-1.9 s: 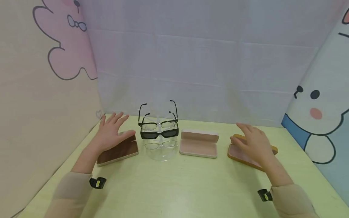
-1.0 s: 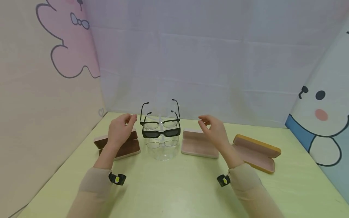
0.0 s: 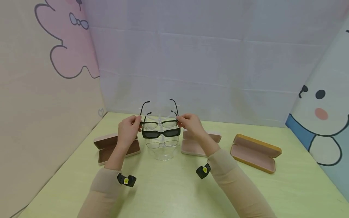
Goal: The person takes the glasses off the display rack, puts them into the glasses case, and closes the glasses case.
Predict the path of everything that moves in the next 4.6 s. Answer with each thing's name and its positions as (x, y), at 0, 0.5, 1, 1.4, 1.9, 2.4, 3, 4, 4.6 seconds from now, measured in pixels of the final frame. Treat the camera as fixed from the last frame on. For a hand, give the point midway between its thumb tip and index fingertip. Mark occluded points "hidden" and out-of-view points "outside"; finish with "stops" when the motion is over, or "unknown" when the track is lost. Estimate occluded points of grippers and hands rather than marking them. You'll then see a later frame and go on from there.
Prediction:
black-framed clear eyeglasses: (160, 124) (160, 122) (176, 128) (187, 133) (196, 134) (201, 132) (200, 134) stops
left hand: (141, 120) (141, 118) (155, 124) (167, 129) (176, 129) (182, 125) stops
right hand: (176, 118) (178, 117) (194, 124) (206, 130) (216, 131) (221, 130) (220, 129) (223, 129) (219, 132)

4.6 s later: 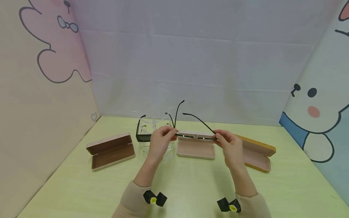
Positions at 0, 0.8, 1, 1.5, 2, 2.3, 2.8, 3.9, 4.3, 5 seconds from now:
black-framed clear eyeglasses: (196, 137) (193, 139) (194, 138) (193, 138) (194, 138) (195, 137) (195, 137) (199, 138) (204, 138) (205, 142)
left hand: (176, 130) (174, 130) (174, 129) (174, 130) (175, 131) (177, 133) (178, 133) (180, 134) (185, 136) (188, 139)
right hand: (214, 133) (210, 138) (209, 137) (210, 135) (211, 135) (213, 134) (213, 134) (218, 135) (222, 137) (221, 140)

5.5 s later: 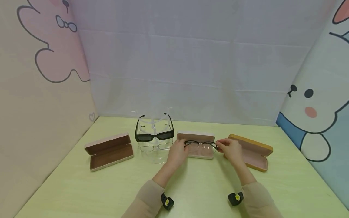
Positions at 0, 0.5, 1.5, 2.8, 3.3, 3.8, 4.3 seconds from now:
left hand: (186, 143) (184, 145) (187, 145) (185, 137) (186, 132) stops
right hand: (215, 142) (211, 144) (214, 145) (216, 132) (213, 132) (214, 135) (214, 136)

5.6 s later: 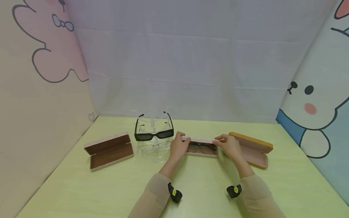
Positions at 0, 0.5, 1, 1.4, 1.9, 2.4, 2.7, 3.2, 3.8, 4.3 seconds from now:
left hand: (187, 136) (187, 139) (186, 143) (186, 146) (185, 148) (186, 146) (183, 146) (168, 143) (134, 130) (134, 131)
right hand: (213, 140) (213, 142) (212, 146) (213, 149) (213, 151) (214, 149) (212, 145) (196, 140) (180, 131) (173, 126)

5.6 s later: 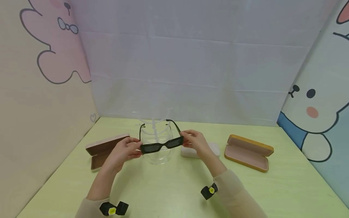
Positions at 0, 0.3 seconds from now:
left hand: (140, 142) (142, 149)

